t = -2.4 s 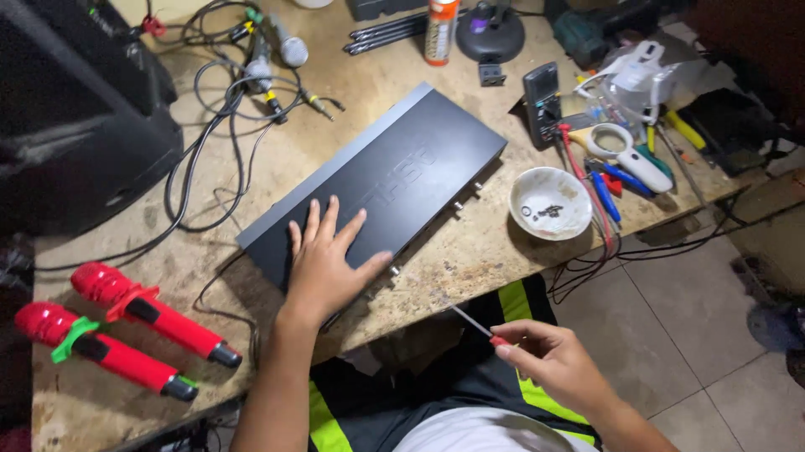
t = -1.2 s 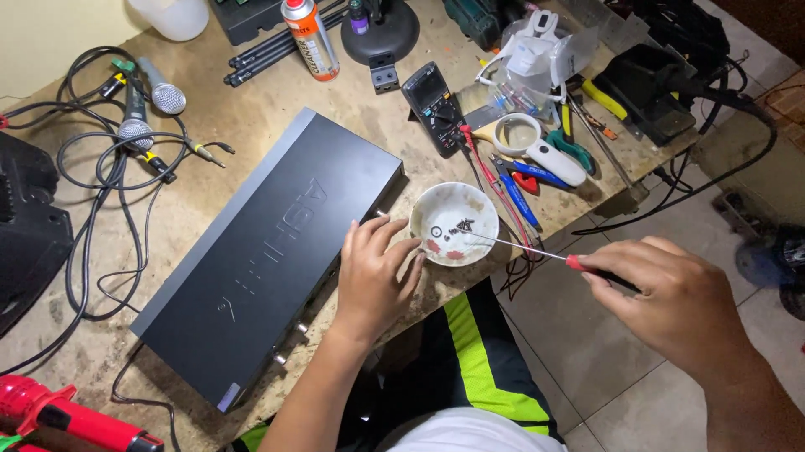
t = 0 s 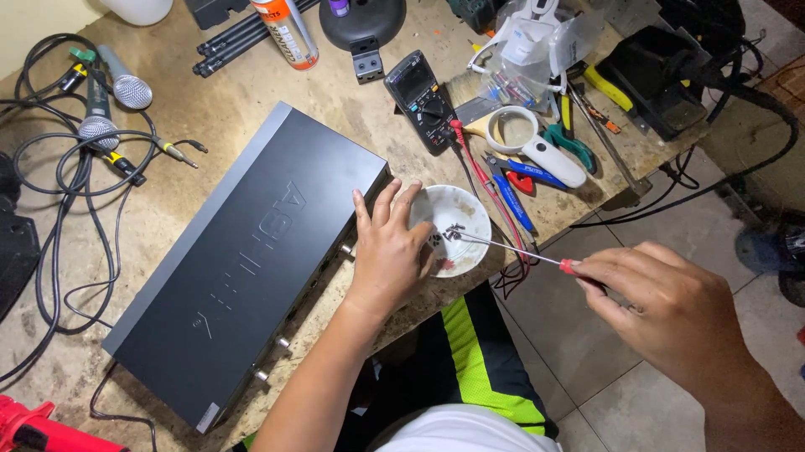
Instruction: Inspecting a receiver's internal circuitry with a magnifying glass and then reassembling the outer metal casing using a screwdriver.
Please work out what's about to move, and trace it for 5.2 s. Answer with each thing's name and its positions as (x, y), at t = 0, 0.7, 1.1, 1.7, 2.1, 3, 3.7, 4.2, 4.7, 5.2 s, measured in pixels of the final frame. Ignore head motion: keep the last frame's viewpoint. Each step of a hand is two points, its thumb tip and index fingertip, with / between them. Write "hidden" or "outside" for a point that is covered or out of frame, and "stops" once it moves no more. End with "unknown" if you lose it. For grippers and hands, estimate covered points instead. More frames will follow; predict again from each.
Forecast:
red and black screwdriver: (567, 266) (572, 272) (581, 270) (583, 278) (580, 283) (616, 281) (620, 285) (525, 256) (484, 268) (472, 274)
white bowl of screws: (450, 231) (450, 231) (450, 231) (450, 231) (450, 231) (444, 236) (279, 129) (223, 69) (245, 83) (245, 83)
left hand: (447, 250)/(432, 238) (451, 241)/(447, 218) (448, 235)/(446, 219) (446, 231)/(439, 222) (443, 234)/(435, 226) (436, 267)/(393, 232) (254, 163)/(269, 146) (208, 103)/(216, 96) (222, 108)/(204, 98) (363, 211)/(355, 208)
right hand: (586, 276)/(574, 267) (593, 287)/(578, 271) (598, 287)/(585, 272) (598, 294)/(588, 280) (593, 301)/(584, 283) (627, 298)/(626, 277) (626, 298)/(628, 281) (537, 268)/(535, 254) (492, 280)/(487, 264) (479, 283)/(480, 270)

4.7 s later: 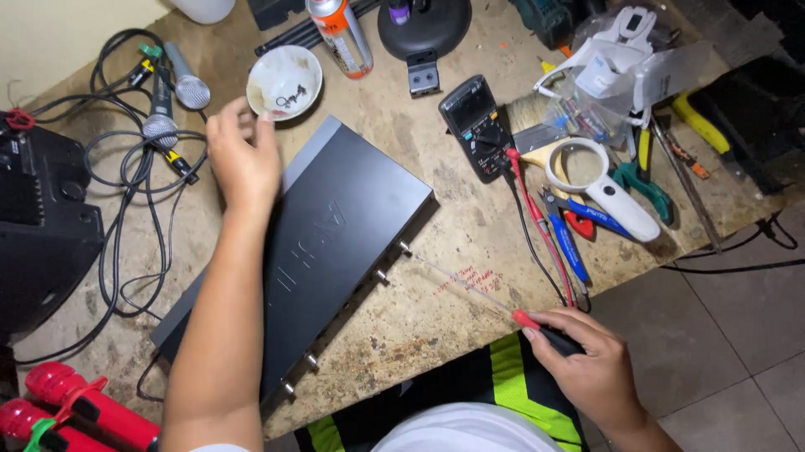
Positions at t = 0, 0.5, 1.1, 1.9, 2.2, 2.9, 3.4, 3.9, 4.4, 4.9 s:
red and black screwdriver: (521, 318) (507, 320) (504, 318) (497, 320) stops
left hand: (267, 120)/(250, 109) (397, 243)/(389, 240) (390, 240)/(398, 247) (389, 244)/(386, 248) (393, 245)/(391, 254) (392, 245)/(390, 251) (390, 244)/(389, 252) (390, 246)/(392, 251) (386, 245)/(389, 245) (377, 245)/(387, 250)
right hand: (529, 332)/(525, 313) (513, 331)/(516, 318) (511, 328)/(512, 315) (503, 331)/(501, 322) (506, 333)/(503, 321) (505, 333)/(504, 322) (503, 335)/(504, 321) (505, 334)/(504, 323) (504, 336)/(501, 313) (503, 331)/(495, 319)

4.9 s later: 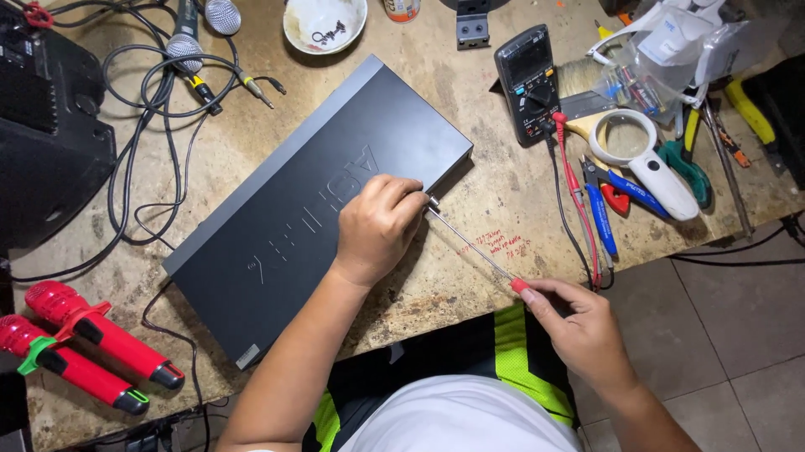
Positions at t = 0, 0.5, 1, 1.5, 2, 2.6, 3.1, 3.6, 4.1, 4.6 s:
left hand: (412, 193)/(420, 200) (413, 196)/(422, 203) (417, 196)/(424, 205) (414, 198)/(423, 204) (403, 198)/(423, 191) (420, 207)/(410, 176) (369, 129)/(321, 93) (369, 129)/(327, 90) (372, 135)/(359, 91) (381, 142)/(359, 90)
right hand: (526, 294)/(519, 283) (526, 292)/(533, 276) (528, 293)/(532, 276) (526, 297)/(529, 277) (523, 297)/(526, 286) (505, 309)/(519, 287) (516, 299)/(514, 282) (507, 306)/(521, 285) (522, 294)/(517, 286) (513, 298)/(510, 282)

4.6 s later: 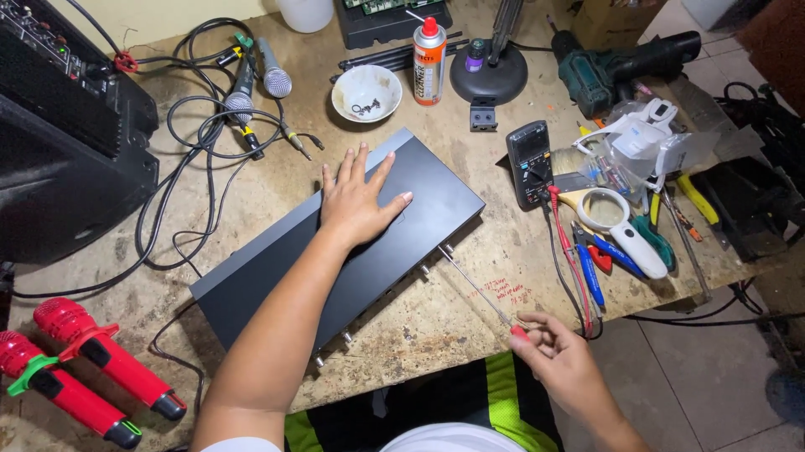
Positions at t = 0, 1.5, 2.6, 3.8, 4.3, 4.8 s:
red and black screwdriver: (517, 331) (514, 326) (515, 330) (501, 312) (522, 293) (537, 284)
long metal socket wrench: (686, 245) (686, 245) (686, 245) (700, 216) (729, 199) (784, 182)
left hand: (410, 193)/(392, 151) (410, 194)/(392, 152) (413, 195)/(395, 152) (506, 319)/(512, 301) (560, 359)/(543, 301) (569, 352)/(559, 287)
right hand: (517, 338)/(512, 324) (514, 344)/(514, 327) (510, 341)/(510, 320) (716, 239)/(711, 235) (747, 230)/(741, 239) outside

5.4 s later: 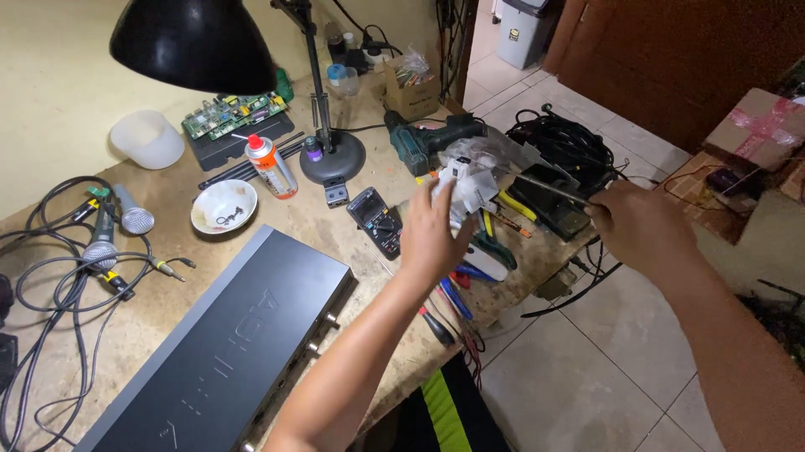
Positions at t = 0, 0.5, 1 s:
long metal socket wrench: (555, 191) (552, 206) (566, 231)
white headband magnifier: (470, 178) (458, 187) (449, 196)
left hand: (472, 220)/(453, 183) (460, 157)/(454, 143) (450, 157)/(449, 146)
right hand: (593, 210)/(596, 207) (582, 226)/(577, 227) (612, 278)/(608, 270)

